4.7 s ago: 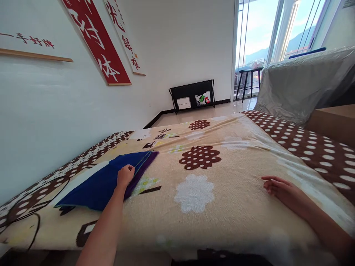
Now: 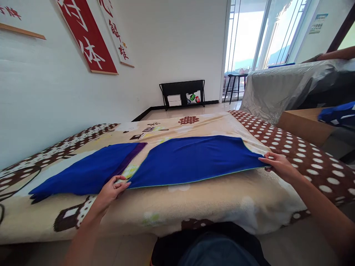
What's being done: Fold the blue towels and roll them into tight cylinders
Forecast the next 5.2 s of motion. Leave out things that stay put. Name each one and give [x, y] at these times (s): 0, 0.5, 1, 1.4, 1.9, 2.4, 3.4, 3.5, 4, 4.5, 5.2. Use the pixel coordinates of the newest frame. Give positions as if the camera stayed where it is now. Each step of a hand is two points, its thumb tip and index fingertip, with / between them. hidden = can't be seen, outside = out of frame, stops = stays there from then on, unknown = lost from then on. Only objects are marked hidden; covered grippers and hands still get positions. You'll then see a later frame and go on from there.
blue towel with green trim: [197, 159] [203, 169] [204, 174] [201, 174] [203, 178] [202, 175] stops
left hand: [132, 185]/[125, 180] [129, 202]/[120, 199] [125, 193]/[116, 195] [155, 153]/[150, 153] [162, 145]/[159, 145] [158, 145]/[157, 146] [157, 143]/[156, 144] [157, 143]/[156, 144] [189, 148]/[190, 142] [160, 149]/[158, 146] [172, 148]/[170, 144]
right hand: [260, 161]/[268, 160] [285, 176]/[296, 175] unknown

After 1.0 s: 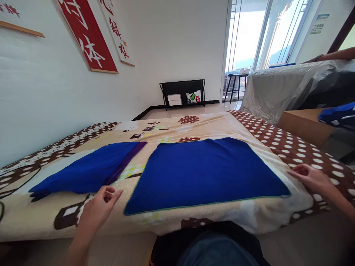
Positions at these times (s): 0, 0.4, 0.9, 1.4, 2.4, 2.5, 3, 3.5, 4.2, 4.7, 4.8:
left hand: [125, 192]/[116, 194] [155, 152]/[150, 152] [162, 144]/[160, 144] [158, 144]/[157, 145] [157, 142]/[156, 143] [157, 142]/[157, 143] [189, 147]/[190, 141] [160, 148]/[158, 145] [173, 147]/[170, 144] [175, 151]/[174, 146] [182, 154]/[181, 148]

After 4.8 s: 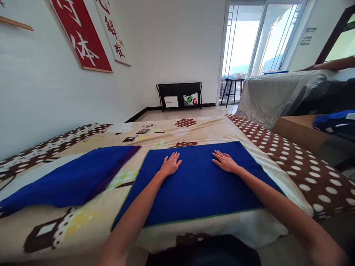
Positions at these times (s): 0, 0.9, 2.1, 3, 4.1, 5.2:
left hand: [178, 160]/[177, 153] [119, 222]/[121, 206] [137, 214]/[137, 197] [182, 185]/[181, 173] [150, 172]/[148, 164] [152, 158]/[150, 153]
right hand: [215, 159]/[215, 152] [282, 193]/[273, 184] [261, 194]/[258, 180] [213, 183]/[214, 170] [239, 159]/[241, 153] [238, 149]/[239, 145]

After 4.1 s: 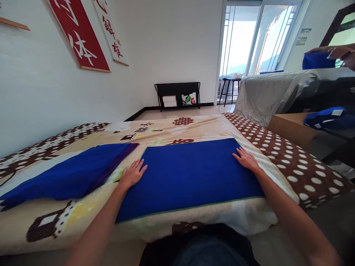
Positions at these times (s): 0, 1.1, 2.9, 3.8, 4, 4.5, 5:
blue towel with green trim: [194, 174] [194, 174] [196, 175] [181, 125] [181, 125] [179, 124] [185, 125]
left hand: [147, 167]/[145, 160] [149, 154]/[148, 150] [188, 133]/[186, 133] [122, 94]/[112, 94] [119, 95]/[110, 94] [119, 99]/[115, 95] [119, 104]/[112, 98]
right hand: [232, 155]/[235, 149] [232, 145]/[233, 141] unknown

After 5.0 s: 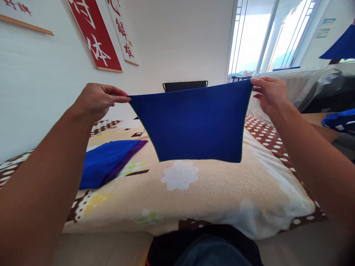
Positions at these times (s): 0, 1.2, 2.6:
blue towel with green trim: [194, 123] [184, 138] [193, 169]
left hand: [132, 101]/[125, 96] [132, 109]/[125, 108] [145, 198]/[148, 199]
right hand: [249, 82]/[255, 83] [235, 102]/[236, 104] [245, 188]/[246, 192]

